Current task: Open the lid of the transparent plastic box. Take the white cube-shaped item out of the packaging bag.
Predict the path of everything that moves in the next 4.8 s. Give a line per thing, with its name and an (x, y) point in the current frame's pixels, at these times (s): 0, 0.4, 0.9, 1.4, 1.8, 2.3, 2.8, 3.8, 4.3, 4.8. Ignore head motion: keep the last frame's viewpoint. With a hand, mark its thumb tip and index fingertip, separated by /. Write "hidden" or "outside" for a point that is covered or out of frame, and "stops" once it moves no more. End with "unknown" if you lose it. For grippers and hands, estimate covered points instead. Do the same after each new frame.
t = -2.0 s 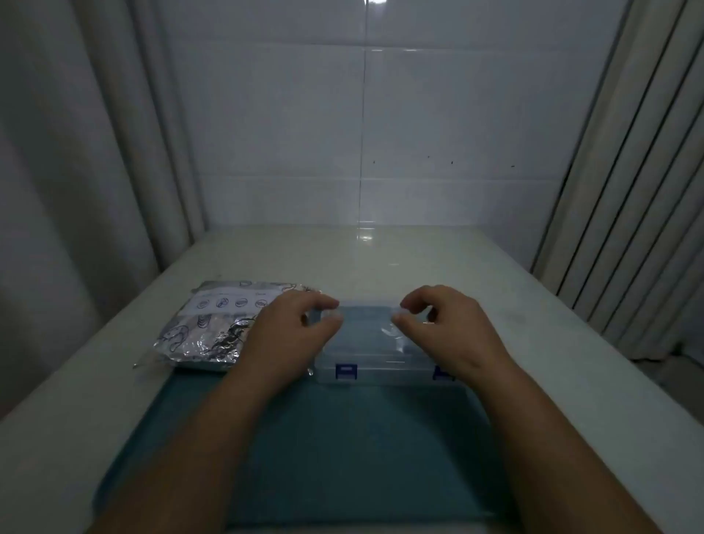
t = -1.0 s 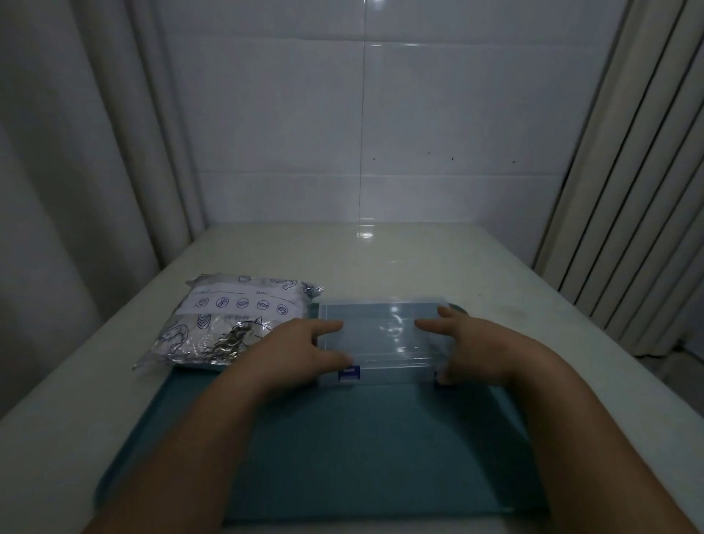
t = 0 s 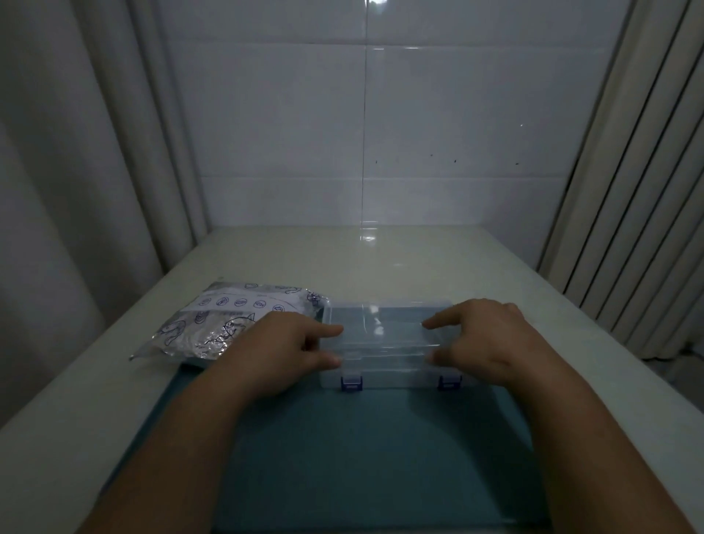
clear plastic box lid: (388, 328) (390, 300) (384, 284) (389, 287) (389, 287) (389, 287) (389, 287) hidden hidden hidden
silver printed zip bag of pads: (233, 319) (233, 319) (233, 319) (233, 319) (233, 319) (233, 319) (236, 326) (246, 198) (283, 226) (269, 250)
left hand: (343, 351)/(346, 314) (336, 302)/(340, 285) (329, 293)/(320, 241) (345, 330)/(346, 274) (361, 340)/(355, 338) (276, 284)/(256, 265) (246, 307)/(210, 292) (290, 269)/(214, 190) (258, 257)/(247, 239) (285, 277)/(290, 272)
right hand: (421, 345)/(421, 313) (428, 292)/(435, 280) (434, 280)/(447, 250) (405, 329)/(404, 298) (416, 333)/(411, 319) (367, 315)/(367, 305) (366, 327)/(363, 313) (408, 260)/(417, 264) (418, 261)/(437, 267) (376, 271)/(389, 263)

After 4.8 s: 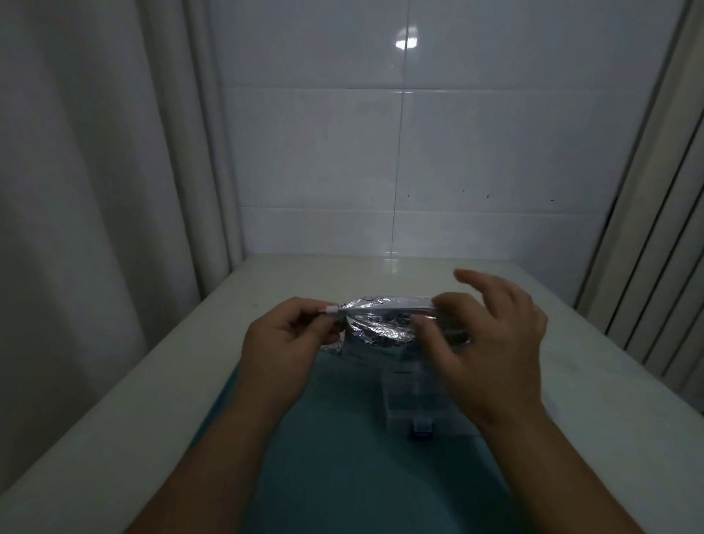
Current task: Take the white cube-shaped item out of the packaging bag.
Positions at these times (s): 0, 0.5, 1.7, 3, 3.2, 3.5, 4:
silver printed zip bag of pads: (394, 328) (457, 336) (364, 322) (301, 329) (306, 339) (301, 341) (288, 348)
left hand: (330, 314)/(336, 310) (353, 324)/(358, 322) (288, 296)/(298, 297) (261, 337)/(259, 295) (266, 347)/(257, 310) (257, 300)/(279, 301) (262, 301)/(270, 302)
right hand: (423, 313)/(435, 304) (359, 324)/(364, 317) (399, 341)/(404, 317) (386, 283)/(377, 305) (350, 300)/(348, 327) (341, 313)/(349, 307) (328, 326)/(334, 324)

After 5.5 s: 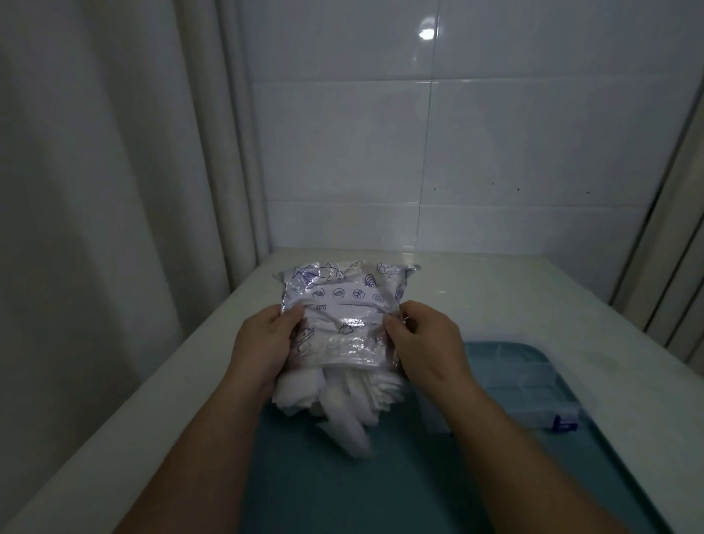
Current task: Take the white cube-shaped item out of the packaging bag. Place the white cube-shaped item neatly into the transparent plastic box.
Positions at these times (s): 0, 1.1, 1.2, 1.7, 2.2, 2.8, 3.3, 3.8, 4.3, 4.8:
silver printed zip bag of pads: (343, 316) (345, 324) (346, 324) (345, 333) stops
thick stack of white cotton pads: hidden hidden hidden (283, 438) (283, 438) (283, 438) (283, 410) (288, 391) (301, 363) (352, 319)
thin stack of white cotton pads: (347, 427) (347, 427) (347, 427) (347, 427) (347, 427) (347, 427) (376, 498) (376, 485) (371, 399) (422, 330)
left hand: (301, 303)/(305, 322) (316, 328)/(303, 311) (315, 329)/(305, 316) (302, 314)/(302, 318) (325, 365)/(333, 351) (315, 369)/(281, 359) (294, 394)/(280, 357) (297, 378)/(287, 349) (309, 359)/(299, 325) (353, 320)/(349, 277)
right hand: (390, 311)/(390, 331) (391, 340)/(376, 338) (391, 339)/(376, 338) (421, 338)/(418, 335) (444, 383)/(434, 380) (376, 403)/(372, 395) (370, 489)/(346, 447) (365, 482)/(354, 447) (365, 402)/(357, 371) (436, 325)/(418, 305)

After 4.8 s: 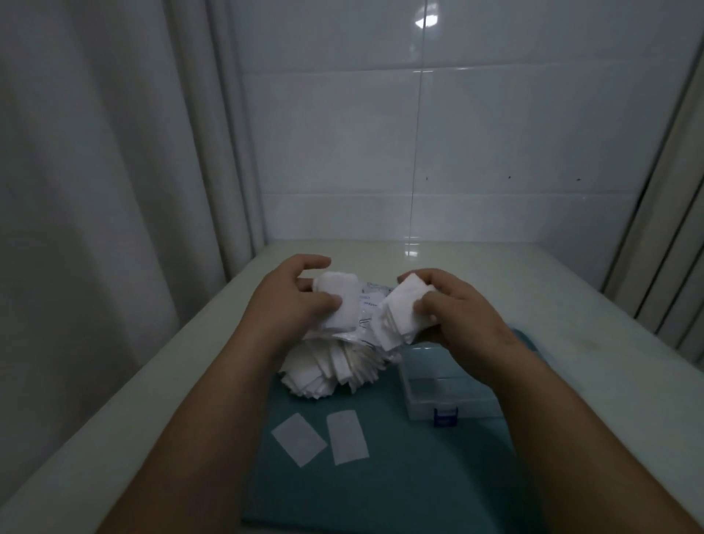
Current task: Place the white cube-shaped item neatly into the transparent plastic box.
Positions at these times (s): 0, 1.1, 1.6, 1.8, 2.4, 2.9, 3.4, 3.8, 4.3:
thick stack of white cotton pads: (338, 302) (371, 333) (366, 305) (359, 301) (367, 304) (353, 294) (341, 287) (373, 299) (423, 297)
thin stack of white cotton pads: (403, 310) (392, 293) (418, 283) (403, 285) (388, 298) (403, 293) (362, 428) stops
left hand: (336, 301)/(332, 261) (372, 323)/(369, 288) (362, 324)/(347, 272) (363, 316)/(344, 269) (367, 314)/(357, 276) (337, 288)/(317, 260) (325, 281)/(304, 262) (357, 297)/(336, 261) (382, 321)/(379, 284)
right hand: (415, 305)/(398, 286) (402, 294)/(403, 268) (427, 282)/(427, 259) (412, 283)/(419, 260) (392, 297)/(401, 281) (410, 291)/(417, 290) (356, 374)/(356, 371) (380, 302)/(386, 283) (425, 305)/(434, 278)

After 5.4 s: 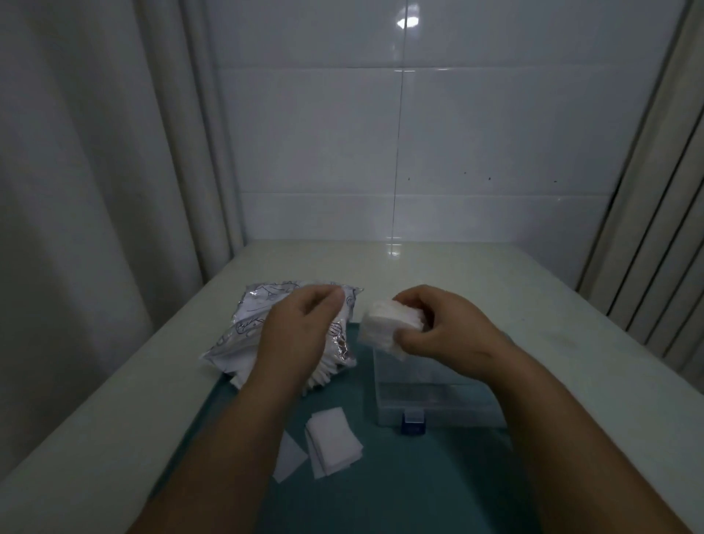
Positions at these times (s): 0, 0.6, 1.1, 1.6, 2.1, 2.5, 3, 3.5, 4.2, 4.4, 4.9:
thick stack of white cotton pads: (389, 327) (393, 351) (389, 347) (389, 350) (390, 352) (403, 305) (397, 329) (397, 337) (402, 352) stops
left hand: (346, 292)/(347, 291) (369, 315)/(382, 325) (364, 309)/(370, 318) (360, 315)/(372, 324) (362, 311)/(377, 318) (391, 301)/(386, 288) (379, 310)/(375, 316) (373, 321)/(373, 321) (390, 327)/(389, 322) (383, 340)/(389, 326) (381, 343)/(383, 332)
right hand: (393, 335)/(390, 300) (376, 380)/(382, 329) (373, 373)/(385, 316) (376, 376)/(381, 327) (380, 369)/(389, 322) (410, 309)/(421, 279) (399, 313)/(407, 312) (393, 322)/(401, 317) (397, 329)/(398, 332) (400, 334)/(395, 335) (400, 340)/(396, 333)

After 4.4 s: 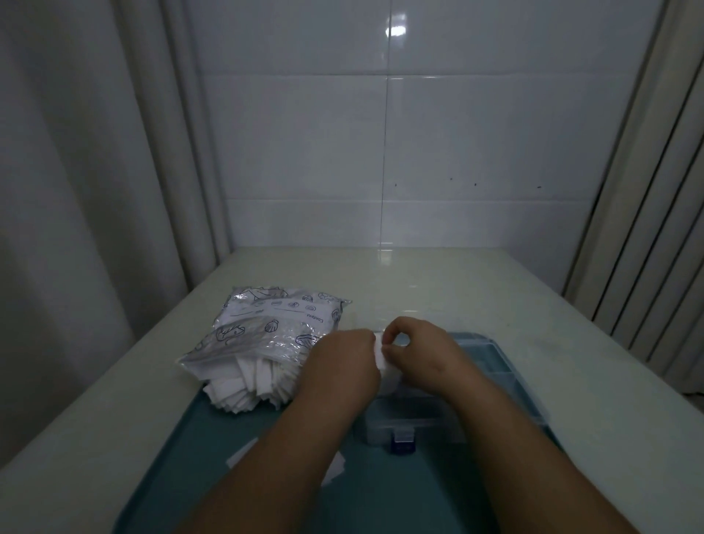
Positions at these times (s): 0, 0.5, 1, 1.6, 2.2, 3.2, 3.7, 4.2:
thick stack of white cotton pads: (385, 364) (380, 363) (380, 367) (380, 365) (381, 359) (366, 358) stops
thin stack of white cotton pads: (334, 468) (334, 468) (334, 468) (334, 468) (334, 468) (334, 468) (310, 460) (317, 451)
left hand: (367, 349)/(374, 334) (365, 352)/(368, 340) (365, 355)/(374, 335) (368, 358)/(374, 342) (367, 356)/(369, 344) (272, 338)/(270, 326) (313, 374)/(261, 312) (284, 369)/(266, 311)
right hand: (384, 342)/(379, 343) (385, 349)/(380, 341) (393, 361)/(379, 347) (388, 358)/(379, 343) (388, 353)/(380, 340) (322, 392)/(306, 371) (312, 462)/(291, 406) (316, 460)/(298, 405)

